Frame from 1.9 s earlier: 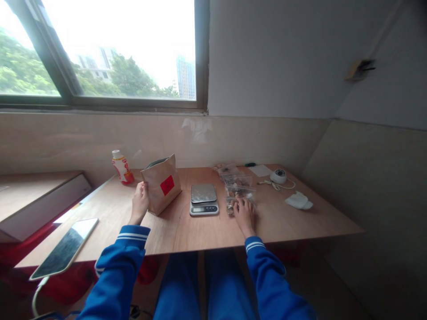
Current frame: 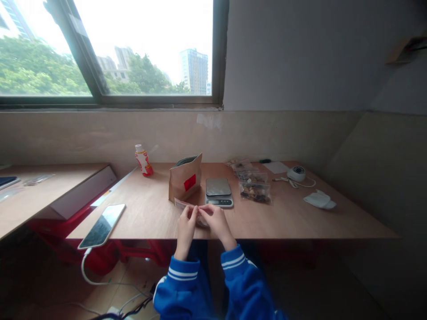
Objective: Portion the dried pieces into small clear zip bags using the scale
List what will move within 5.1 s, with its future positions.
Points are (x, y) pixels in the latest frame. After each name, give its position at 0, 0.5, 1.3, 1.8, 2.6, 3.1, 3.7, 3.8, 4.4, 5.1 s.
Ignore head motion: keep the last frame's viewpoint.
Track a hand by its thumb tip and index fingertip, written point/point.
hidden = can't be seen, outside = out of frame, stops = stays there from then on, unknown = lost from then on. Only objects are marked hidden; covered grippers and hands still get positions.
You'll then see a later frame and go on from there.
small clear zip bag: (192, 212) (193, 212) (195, 201) (187, 202) (186, 204) (190, 201) (191, 201) (190, 200) (187, 199) (186, 205)
left hand: (198, 207)/(199, 212) (201, 210)/(202, 214) (194, 211)/(194, 203) (191, 205)/(192, 202) (193, 207)/(192, 202) (192, 206)/(193, 203) (192, 207)/(193, 206) (192, 207)/(193, 206) (189, 205)/(190, 201) (198, 214)/(189, 197)
right hand: (199, 210)/(197, 210) (204, 207)/(202, 209) (201, 187)/(199, 183) (192, 200)/(185, 199) (191, 205)/(184, 201) (198, 189)/(194, 184) (187, 165)/(183, 167) (187, 166)/(181, 164) (200, 201)/(196, 201) (192, 206)/(186, 196)

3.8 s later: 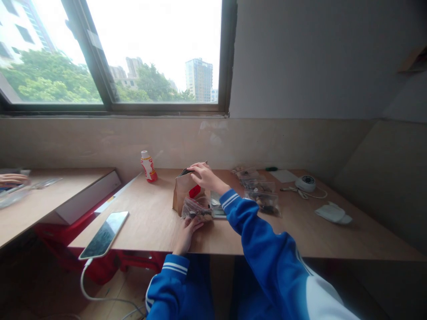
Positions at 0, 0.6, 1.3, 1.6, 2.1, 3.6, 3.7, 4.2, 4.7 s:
brown dried piece: hidden hidden hidden hidden (205, 211) (193, 167) (193, 169) hidden hidden
left hand: (197, 217)/(198, 216) (194, 215)/(195, 210) (204, 225)/(194, 206) (203, 222)/(198, 208) (201, 221)/(197, 211) (198, 219)/(197, 213) (198, 219)/(197, 212) (199, 219)/(198, 214) (199, 219)/(199, 215)
right hand: (193, 174)/(188, 172) (205, 211)/(201, 210) (198, 217)/(191, 205) (202, 216)/(196, 210) (201, 222)/(197, 212) (192, 170)/(189, 165) (193, 172)/(188, 168) (202, 172)/(196, 168) (201, 214)/(195, 210)

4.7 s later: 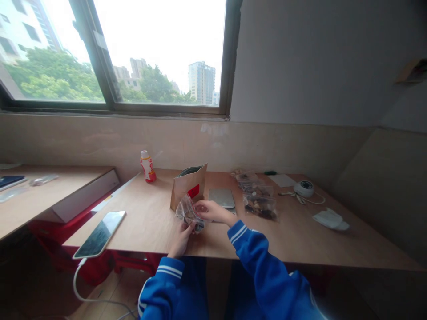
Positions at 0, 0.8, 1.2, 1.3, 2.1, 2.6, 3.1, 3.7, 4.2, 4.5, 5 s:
right hand: (198, 215)/(192, 211) (194, 217)/(192, 213) (194, 214)/(191, 214) (194, 214)/(191, 214) (194, 215)/(192, 212) (200, 204)/(199, 204) (192, 161)/(190, 163) (194, 168)/(191, 165) (185, 167)/(183, 161) (204, 167)/(198, 168) (202, 221)/(197, 220)

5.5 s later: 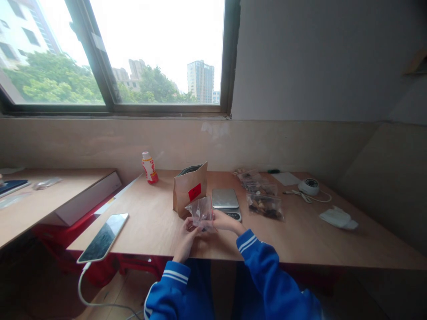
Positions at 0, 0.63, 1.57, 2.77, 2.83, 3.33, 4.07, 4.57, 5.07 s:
small clear zip bag: (201, 215) (203, 216) (200, 213) (202, 218) (202, 218) (201, 216) (201, 215) (206, 225) (204, 227)
left hand: (202, 225)/(199, 222) (197, 221)/(197, 220) (195, 220)/(194, 219) (197, 220)/(196, 218) (197, 221)/(197, 219) (197, 222)/(198, 221) (198, 224)/(197, 222) (193, 219)/(200, 217) (194, 217)/(199, 222)
right hand: (200, 225)/(201, 224) (204, 225)/(202, 219) (212, 170)/(212, 163) (197, 207)/(193, 203) (196, 208)/(193, 204) (199, 190)/(198, 192) (210, 210)/(214, 207) (215, 223)/(212, 225) (216, 223)/(212, 227)

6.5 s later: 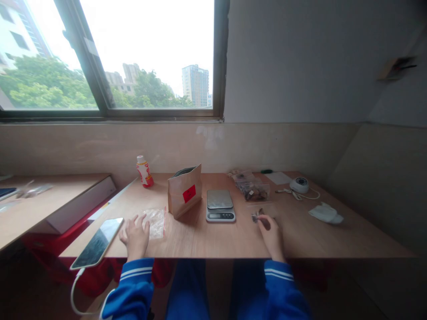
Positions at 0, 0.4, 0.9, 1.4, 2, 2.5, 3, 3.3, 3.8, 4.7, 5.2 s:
small clear zip bag: (262, 217) (238, 208) (193, 235) (199, 229) (194, 222) (191, 223) (212, 222) (209, 218) (193, 216) (193, 222) (193, 217)
left hand: (147, 221)/(146, 216) (156, 220)/(158, 217) (186, 217)/(191, 224) (200, 222)/(199, 230) (209, 231)/(207, 237) (200, 224)/(204, 229) (201, 233)/(204, 245) (192, 230)/(200, 226) (196, 222)/(194, 210) (200, 225)/(199, 218) (197, 221)/(198, 215)
right hand: (260, 220)/(258, 220) (246, 212)/(247, 211) (204, 232)/(200, 236) (212, 224)/(205, 227) (203, 224)/(203, 227) (201, 226)/(199, 228) (227, 210)/(227, 213) (215, 201)/(215, 204) (203, 202)/(198, 204) (190, 221)/(187, 221) (200, 207)/(196, 206)

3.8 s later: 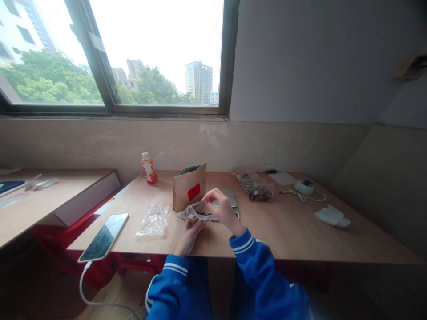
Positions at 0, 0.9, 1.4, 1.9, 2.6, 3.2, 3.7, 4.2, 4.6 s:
dark dried piece: hidden hidden (201, 206) (190, 163) hidden hidden hidden hidden hidden
tan dried piece: hidden hidden hidden hidden hidden hidden hidden (200, 206) (194, 169)
left hand: (201, 220)/(198, 208) (204, 223)/(203, 216) (201, 219)/(202, 213) (200, 219)/(197, 211) (201, 219)/(185, 211) (200, 219)/(193, 209) (197, 218)/(196, 209) stops
right hand: (208, 201)/(203, 202) (194, 219)/(191, 218) (205, 205)/(201, 204) (195, 164)/(191, 162) (208, 191)/(200, 196) (197, 217)/(191, 212) (199, 213)/(197, 210) (201, 210)/(199, 206) (197, 174)/(196, 168)

